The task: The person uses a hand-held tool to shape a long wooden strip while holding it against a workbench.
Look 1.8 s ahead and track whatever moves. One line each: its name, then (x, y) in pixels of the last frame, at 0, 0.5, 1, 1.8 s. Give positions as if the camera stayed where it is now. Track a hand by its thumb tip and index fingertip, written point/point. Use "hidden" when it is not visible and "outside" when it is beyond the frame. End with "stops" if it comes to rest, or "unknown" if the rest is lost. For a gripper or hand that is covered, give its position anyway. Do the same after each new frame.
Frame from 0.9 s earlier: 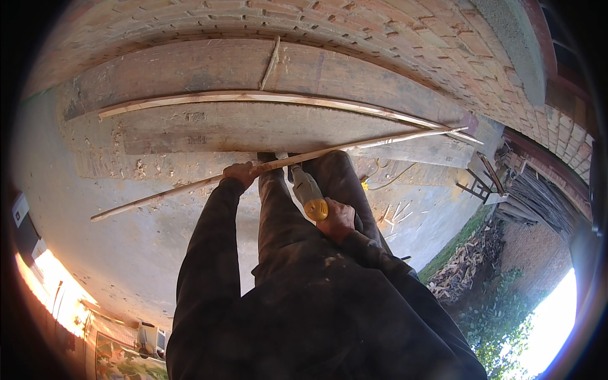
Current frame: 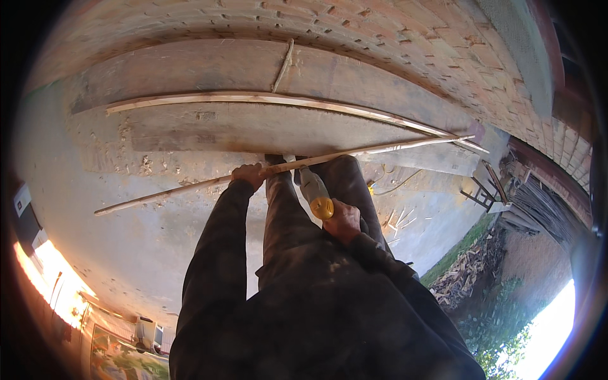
long thin wooden strip: (287, 166) (285, 167) (284, 166) (303, 148)
gray and yellow electric drill: (316, 195) (319, 203) (346, 219) (376, 233)
left hand: (272, 171)/(256, 172) (272, 171)/(257, 171) (267, 175)/(255, 171) (272, 151)/(278, 135)
right hand: (324, 214)/(328, 207) (328, 225)/(333, 216) (349, 240)/(356, 228) (368, 248)/(368, 249)

